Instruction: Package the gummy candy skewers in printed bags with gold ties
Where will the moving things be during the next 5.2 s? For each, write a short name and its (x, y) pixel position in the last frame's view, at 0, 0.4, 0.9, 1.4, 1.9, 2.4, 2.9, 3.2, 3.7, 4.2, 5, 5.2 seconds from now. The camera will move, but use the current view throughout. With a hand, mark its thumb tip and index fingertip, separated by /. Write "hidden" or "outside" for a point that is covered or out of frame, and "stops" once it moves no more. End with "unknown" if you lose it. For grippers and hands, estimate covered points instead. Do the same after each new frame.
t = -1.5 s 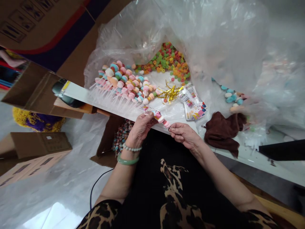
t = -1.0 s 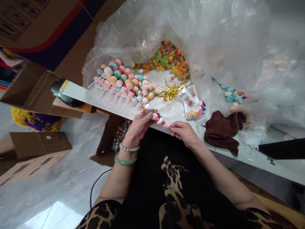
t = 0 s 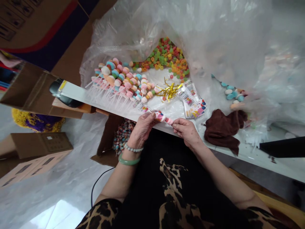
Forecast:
pastel candy skewer: (161, 117) (160, 117) (160, 117) (162, 116) (160, 114) (162, 114) (166, 112) (162, 112) (164, 113) (161, 112) stops
clear printed candy bag: (153, 114) (152, 114) (153, 113) (156, 112) (155, 110) (158, 110) (160, 107) (156, 108) (157, 111) (155, 109) stops
left hand: (155, 113)/(159, 113) (159, 113)/(161, 116) (147, 106)/(159, 113) (164, 113)/(164, 112) (153, 105)/(158, 104) (164, 110)/(165, 106) (170, 111)/(171, 109) (162, 107)/(160, 103) (166, 110)/(166, 110) (153, 103)/(154, 103) (153, 104)/(157, 106) (161, 109)/(162, 111)
right hand: (172, 125)/(172, 127) (170, 124)/(171, 126) (171, 124)/(167, 127) (170, 126)/(165, 125) (168, 123)/(166, 127) (167, 117)/(167, 126) (171, 113)/(172, 122) (167, 116)/(170, 124) (167, 115)/(169, 123) (168, 118)/(169, 124) (169, 120)/(170, 122) (167, 121)/(168, 123)

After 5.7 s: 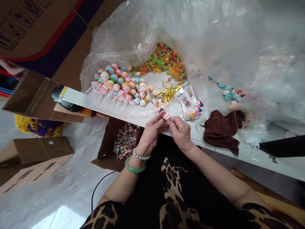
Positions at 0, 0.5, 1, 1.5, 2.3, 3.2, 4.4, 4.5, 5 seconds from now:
pastel candy skewer: (163, 112) (162, 114) (161, 113) (160, 115) (161, 115) (163, 124) (164, 150) (162, 147) (162, 129)
clear printed candy bag: (158, 106) (157, 109) (156, 107) (154, 109) (157, 112) (161, 118) (162, 138) (157, 136) (153, 123)
left hand: (165, 118)/(166, 115) (160, 111)/(163, 114) (160, 115)/(155, 113) (157, 117)/(158, 120) (159, 107)/(161, 107) (163, 113)/(165, 116) (166, 149)/(167, 149) (165, 144)/(165, 147) (163, 125)/(163, 129)
right hand: (171, 122)/(167, 123) (170, 123)/(165, 121) (172, 125)/(168, 123) (171, 126)/(167, 124) (169, 122)/(169, 123) (169, 124)/(168, 124) (168, 157)/(170, 162) (171, 149)/(170, 155) (173, 140)/(170, 145)

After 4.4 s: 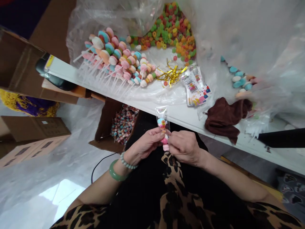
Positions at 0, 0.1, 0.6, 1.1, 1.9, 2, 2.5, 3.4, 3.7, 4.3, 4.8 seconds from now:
pastel candy skewer: (164, 134) (163, 132) (163, 113) (169, 108) (167, 111) (166, 111) (169, 104) (165, 104) (163, 99) (156, 103) (163, 99)
clear printed candy bag: (163, 123) (158, 120) (154, 106) (165, 101) (162, 105) (159, 105) (164, 99) (161, 98) (158, 94) (152, 99) (160, 93)
left hand: (166, 133)/(168, 134) (166, 129)/(166, 131) (166, 108)/(165, 113) (167, 113)/(167, 112) (165, 114)/(165, 120) (165, 116)/(165, 123) (162, 109)/(163, 109) (160, 96)/(169, 103) (168, 99)/(172, 101) (153, 93)/(157, 93) (163, 96)/(166, 99)
right hand: (168, 141)/(169, 146) (172, 134)/(171, 139) (174, 125)/(171, 131) (176, 118)/(173, 123) (174, 121)/(172, 127) (173, 121)/(172, 127) (174, 114)/(171, 118) (170, 113)/(170, 117) (165, 107)/(167, 116) (165, 110)/(164, 118) (164, 110)/(165, 116)

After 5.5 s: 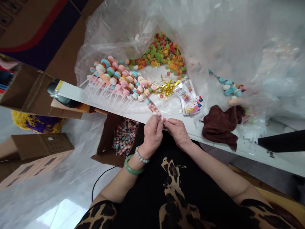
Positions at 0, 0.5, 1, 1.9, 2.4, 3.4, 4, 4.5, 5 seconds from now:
left hand: (162, 120)/(161, 126) (160, 113)/(162, 113) (163, 113)/(165, 113) (159, 117)/(158, 118) (166, 126)/(163, 129) (160, 113)/(161, 114) (165, 116)/(168, 114) (161, 109)/(163, 113) (163, 110)/(165, 110)
right hand: (163, 121)/(167, 128) (164, 120)/(167, 128) (163, 118)/(167, 126) (163, 124)/(164, 127) (167, 121)/(166, 123) (165, 119)/(164, 120) (161, 121)/(162, 122) (163, 118)/(163, 117) (159, 117)/(160, 124)

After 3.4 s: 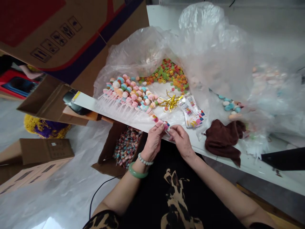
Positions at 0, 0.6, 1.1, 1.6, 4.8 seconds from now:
left hand: (165, 124)/(166, 126) (169, 128)/(172, 126) (166, 121)/(167, 124) (168, 122)/(169, 122) (117, 145)/(118, 152)
right hand: (169, 130)/(168, 131) (165, 132)/(166, 133) (167, 129)/(167, 128) (163, 127)/(164, 134) (116, 158)/(120, 157)

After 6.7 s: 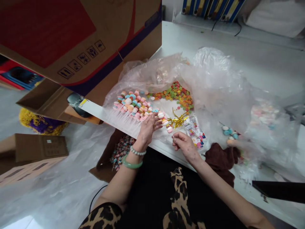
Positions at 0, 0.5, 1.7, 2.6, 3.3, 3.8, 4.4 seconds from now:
pastel candy skewer: (165, 123) (170, 139) (202, 131) (245, 148) (206, 135) (182, 128) (181, 139)
clear printed candy bag: hidden (195, 130) (197, 131) (225, 146) (175, 136) (172, 130) (164, 124)
left hand: (155, 115)/(158, 114) (170, 131)/(169, 131) (202, 135)/(192, 136) (210, 168)/(216, 169) (181, 138)/(177, 139) (181, 137)/(179, 138) (159, 121)/(161, 123)
right hand: (173, 138)/(173, 141) (175, 149)/(172, 150) (201, 142)/(199, 140) (225, 152)/(227, 155) unknown

